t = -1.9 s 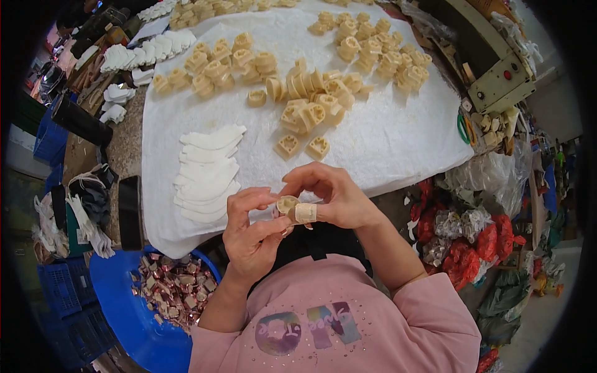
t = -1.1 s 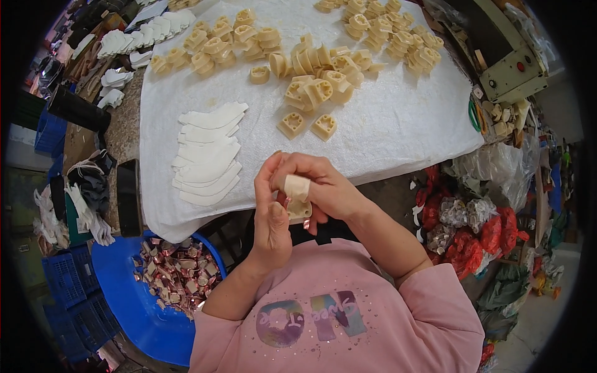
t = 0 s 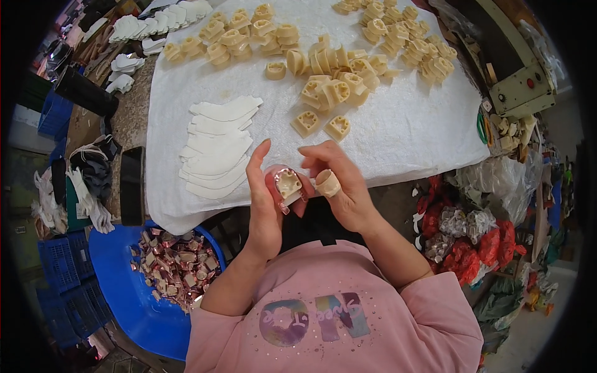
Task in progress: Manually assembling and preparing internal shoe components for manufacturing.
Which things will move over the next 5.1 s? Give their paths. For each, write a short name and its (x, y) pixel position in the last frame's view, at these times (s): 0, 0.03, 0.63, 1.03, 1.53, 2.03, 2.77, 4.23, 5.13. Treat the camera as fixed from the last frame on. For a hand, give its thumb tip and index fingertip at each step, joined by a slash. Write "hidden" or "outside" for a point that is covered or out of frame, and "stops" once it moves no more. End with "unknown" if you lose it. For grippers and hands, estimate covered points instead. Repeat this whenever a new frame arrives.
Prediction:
beige plastic heel with metallic pink wrap: (286, 186) (286, 186) (284, 177) (287, 180) (283, 183) (283, 181) (286, 174) (303, 188) (178, 225)
left hand: (251, 188)/(271, 144) (261, 192)/(272, 145) (263, 173)/(270, 136) (283, 185)/(285, 147) (267, 176)/(280, 146) (260, 177)/(271, 144) (318, 216)/(268, 147) (315, 189)/(291, 178) (189, 223)/(166, 217)
right hand: (309, 177)/(298, 152) (306, 180)/(301, 155) (295, 190)/(285, 156) (295, 203)/(280, 162) (295, 192)/(280, 163) (291, 189)/(277, 162) (290, 187)/(294, 173) (320, 166)/(302, 169) (276, 158)/(267, 144)

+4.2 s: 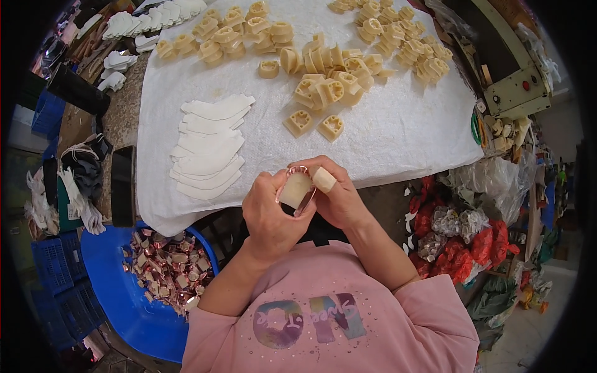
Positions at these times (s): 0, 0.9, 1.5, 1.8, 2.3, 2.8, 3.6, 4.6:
beige plastic heel with metallic pink wrap: (296, 189) (170, 226) hidden hidden hidden hidden hidden hidden
beige plastic heel block: (330, 128) (330, 128) (330, 128) (330, 128) (330, 128) (343, 123) (287, 181) (282, 172)
curved white and metallic pink strip: (209, 145) (209, 145) (209, 145) (196, 122) (242, 171) (253, 163) (256, 172) (258, 173)
left hand: (307, 190)/(284, 179) (180, 224)/(157, 218) (197, 208)/(190, 195) (235, 189)/(231, 169) (225, 166)/(242, 150) (240, 162)/(252, 146) (247, 176)/(270, 159) (251, 180)/(264, 159)
right hand: (313, 167)/(295, 170) (268, 159)/(259, 144) (252, 141)/(240, 135) (247, 131)/(236, 126) (317, 153)/(306, 137) (348, 140)/(343, 115) (301, 179)/(298, 168) (297, 182)/(288, 169)

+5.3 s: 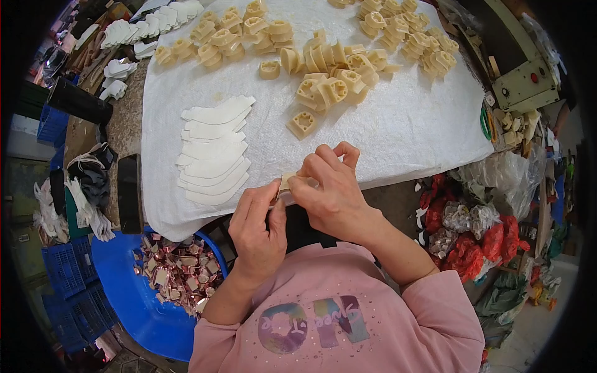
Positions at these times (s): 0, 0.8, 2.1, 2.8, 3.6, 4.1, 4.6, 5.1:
beige plastic heel block: (290, 182) (301, 210) (301, 201) (295, 208) (301, 197) (306, 216) (305, 201) (315, 205)
curved white and metallic pink strip: (282, 192) (285, 201) (312, 191) (310, 189) (312, 199) (299, 197) (285, 194) (297, 199)
left hand: (277, 197)/(279, 181) (297, 198)/(288, 203) (296, 212)/(296, 208) (289, 213)/(286, 218) (294, 207)/(289, 211) (311, 216)/(304, 221) (298, 197)/(291, 191) (309, 201)/(300, 198)
right hand: (306, 193)/(302, 195) (303, 212)/(300, 204) (326, 194)/(313, 194) (336, 183)/(323, 185) (322, 188)/(309, 189) (312, 208)/(302, 193) (314, 194)/(306, 183) (313, 192)/(318, 187)

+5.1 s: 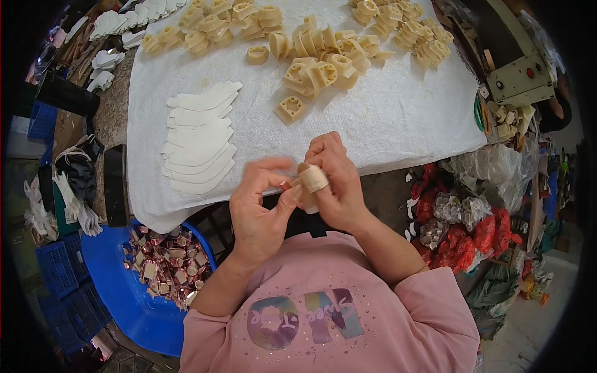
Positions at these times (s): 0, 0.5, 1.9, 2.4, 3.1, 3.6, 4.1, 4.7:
beige plastic heel block: (304, 191) (311, 177) (290, 190) (276, 180) (291, 188) (292, 187) (286, 187) (251, 187)
curved white and metallic pink strip: (285, 186) (294, 199) (284, 179) (266, 180) (292, 172) (288, 172) (296, 167) (269, 163)
left hand: (297, 187)/(288, 184) (290, 212)/(288, 183) (273, 180)/(275, 148) (224, 172)/(269, 138) (294, 199)/(286, 165) (304, 194)/(282, 171) (300, 182)/(276, 174) (272, 179)/(247, 171)
right hand: (302, 178)/(307, 173) (308, 193)/(303, 153) (293, 189)/(272, 169) (295, 173)/(274, 158) (301, 160)/(293, 164) (305, 161)/(298, 166) (310, 162)/(288, 162) (308, 153)/(277, 151)

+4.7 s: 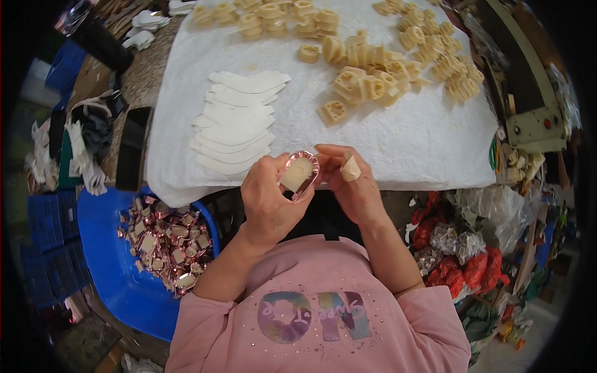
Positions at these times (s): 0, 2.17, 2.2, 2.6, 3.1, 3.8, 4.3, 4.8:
beige plastic heel block: (298, 174) (142, 219) (142, 219) (142, 219) (142, 219) hidden hidden hidden
beige plastic heel block: (333, 113) (333, 113) (333, 113) (333, 113) (333, 113) (333, 113) (326, 111) (354, 133)
curved white and metallic pink strip: (233, 133) (233, 133) (233, 133) (225, 139) (361, 73) (294, 157) (283, 155) (279, 153)
left hand: (304, 174)/(285, 160) (224, 168)/(221, 150) (224, 168)/(221, 149) (224, 167)/(221, 146) (216, 166)/(210, 147) (284, 179)/(289, 157) (278, 150)/(295, 143) (269, 148)/(287, 135)
right hand: (348, 155)/(316, 147) (228, 140)/(219, 132) (227, 140)/(218, 132) (231, 140)/(224, 135) (347, 70)/(353, 67) (321, 158)/(311, 149) (335, 130)/(333, 108) (361, 150)/(356, 126)

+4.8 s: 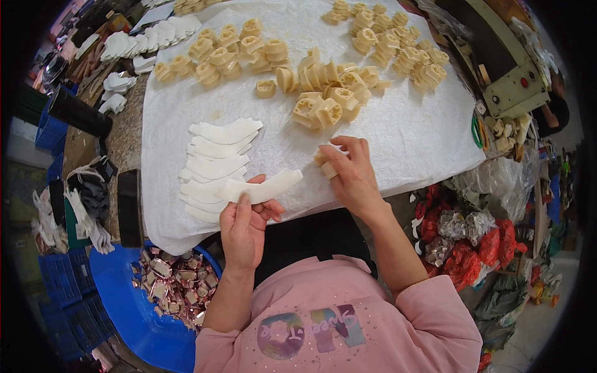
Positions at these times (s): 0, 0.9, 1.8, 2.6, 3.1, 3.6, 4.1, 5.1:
beige plastic heel block: (323, 157) (298, 217) (294, 202) (306, 225) (268, 200) (301, 230) (299, 212) (300, 214)
curved white and metallic pink strip: (260, 189) (266, 211) (281, 210) (292, 214) (278, 183) (310, 213) (295, 204) (279, 207)
left hand: (243, 193)/(259, 176) (269, 215)/(289, 193) (282, 208)/(283, 195) (302, 212)/(291, 214) (272, 211)/(268, 210) (292, 237)/(295, 234) (294, 223)/(298, 218) (292, 211)/(283, 204)
right hand: (335, 171)/(323, 150) (311, 212)/(307, 207) (309, 216)/(305, 215) (311, 223)/(302, 220) (303, 223)/(302, 206) (331, 206)/(315, 203) (311, 211)/(301, 205) (309, 206)/(298, 196)

